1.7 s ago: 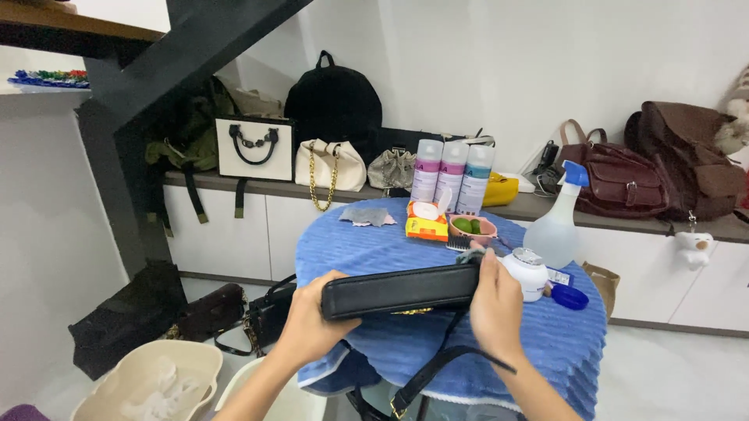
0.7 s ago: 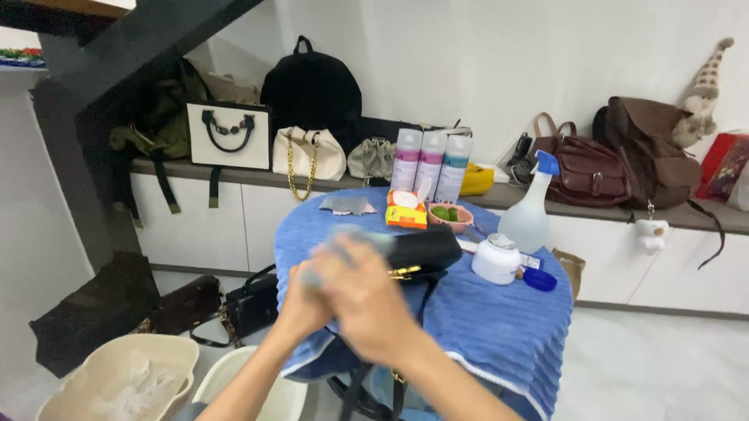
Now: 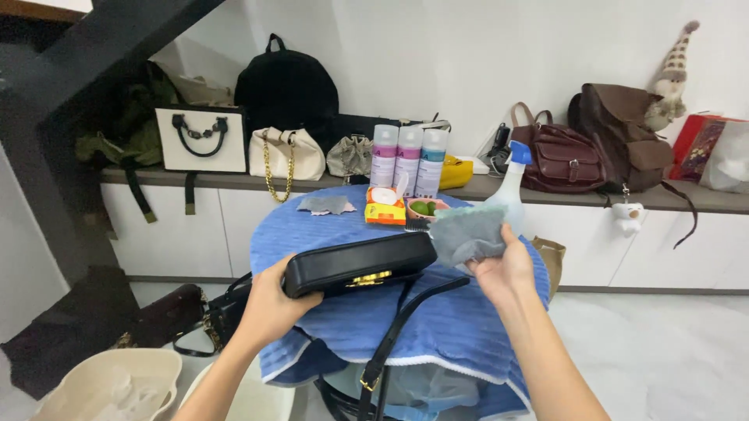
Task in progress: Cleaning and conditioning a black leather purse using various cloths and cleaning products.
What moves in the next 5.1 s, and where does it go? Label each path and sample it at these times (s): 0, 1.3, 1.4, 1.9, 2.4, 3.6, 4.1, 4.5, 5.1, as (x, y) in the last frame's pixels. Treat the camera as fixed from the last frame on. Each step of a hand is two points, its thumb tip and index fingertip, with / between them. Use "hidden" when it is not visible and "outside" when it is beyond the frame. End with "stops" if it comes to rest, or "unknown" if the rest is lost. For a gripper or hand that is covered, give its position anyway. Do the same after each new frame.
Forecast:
black leather purse: (360, 264) (407, 238) (410, 232) (305, 144) (354, 256) (356, 256) (355, 261) (364, 263) (363, 262)
small grey-green cleaning cloth: (468, 234) (441, 218) (471, 199) (446, 286) (460, 297) (419, 263) (407, 251) (345, 203) (362, 244)
left hand: (321, 296)/(319, 271) (421, 248)/(407, 227) (420, 238)/(405, 203) (379, 164)/(387, 160) (419, 305)/(412, 263) (410, 279)/(410, 282) (398, 264)/(412, 269) (339, 204)/(331, 156) (367, 253)/(370, 242)
right hand: (505, 223)/(487, 223) (439, 219)/(429, 205) (497, 211)/(492, 220) (454, 262)/(442, 267) (465, 271)/(463, 266) (419, 226)/(404, 228) (418, 238)/(406, 233) (416, 238)/(407, 230) (413, 238)/(401, 234)

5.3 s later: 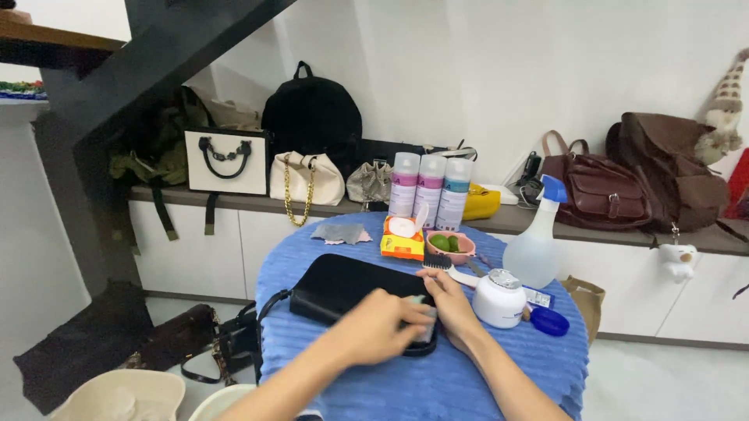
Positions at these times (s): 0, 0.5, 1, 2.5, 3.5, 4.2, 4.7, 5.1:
small grey-green cleaning cloth: (421, 318) (421, 329) (420, 341) (416, 296) (373, 324) (322, 232) (316, 239) (316, 239)
left hand: (424, 331)/(422, 339) (361, 280)/(372, 278) (406, 343)/(429, 346) (427, 304)/(432, 301) (393, 326)/(403, 322) (314, 223)/(308, 215) (335, 255)/(329, 242) (304, 274)/(304, 330)
right hand: (427, 279)/(416, 275) (420, 281)/(412, 271) (421, 283)/(416, 269) (424, 281)/(415, 264) (423, 282)/(413, 269) (413, 267)/(398, 275) (434, 269)/(423, 262) (581, 406)/outside

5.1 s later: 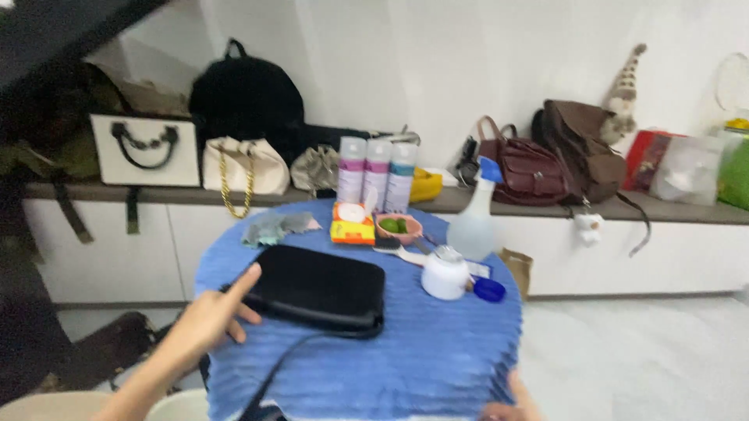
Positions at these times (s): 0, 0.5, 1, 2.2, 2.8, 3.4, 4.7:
black leather purse: (314, 289) (319, 289) (339, 266) (389, 278) (380, 280) (391, 275) (339, 321)
blue ribbed towel: (363, 316) (363, 316) (387, 339) (391, 335) (384, 323) (380, 326) (372, 334)
left hand: (258, 270)/(261, 328) (282, 281)/(266, 301) (296, 233)/(288, 233) (376, 230)/(362, 226) (375, 231)/(356, 223) (399, 221)/(393, 214) (326, 280)/(339, 287)
right hand: (522, 365)/(508, 398) (562, 412)/(518, 406) (616, 385)/(603, 380) (425, 369)/(400, 327) (404, 310)/(382, 281) (407, 273)/(386, 251) (376, 252)/(384, 234)

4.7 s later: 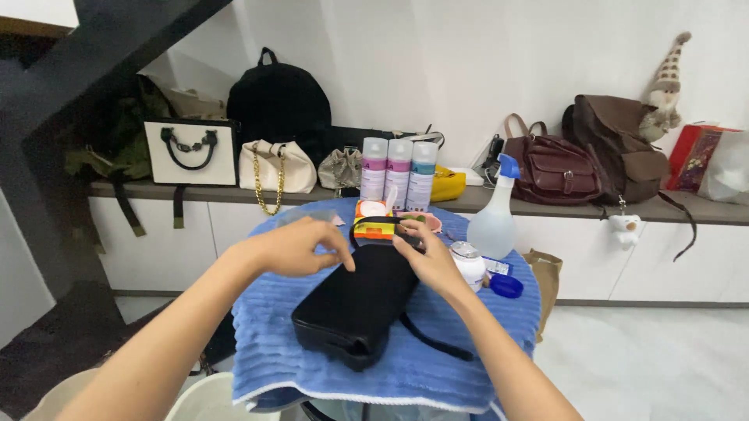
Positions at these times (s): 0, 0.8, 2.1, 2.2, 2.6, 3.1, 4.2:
black leather purse: (357, 302) (364, 309) (329, 269) (328, 271) (318, 264) (318, 259) (326, 286)
blue ribbed towel: (386, 310) (386, 310) (385, 311) (387, 308) (385, 302) (381, 304) (371, 305)
left hand: (344, 260)/(356, 267) (304, 286)/(294, 272) (333, 240)/(335, 241) (331, 236)/(334, 237) (319, 235)/(320, 235) (282, 245)/(288, 251) (253, 295)/(255, 274)
right hand: (391, 238)/(400, 223) (416, 270)/(428, 253) (317, 231)/(341, 207) (312, 247)/(339, 207) (304, 272)/(319, 209) (308, 279)/(329, 293) (360, 294)/(351, 272)

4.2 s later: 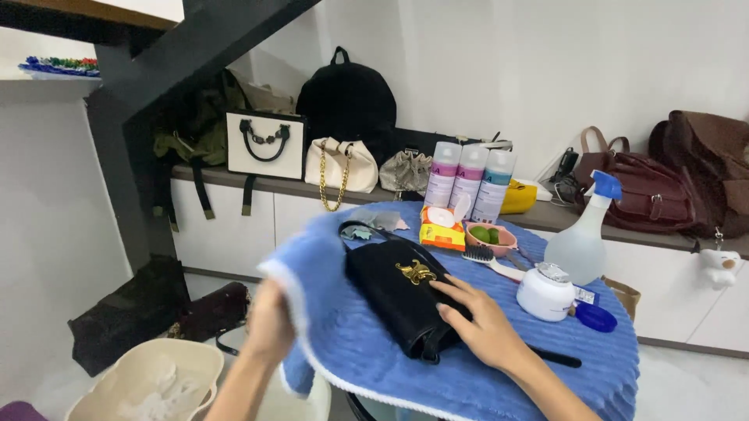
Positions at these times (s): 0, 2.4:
right hand: (441, 305)/(429, 281) (471, 272)/(495, 312)

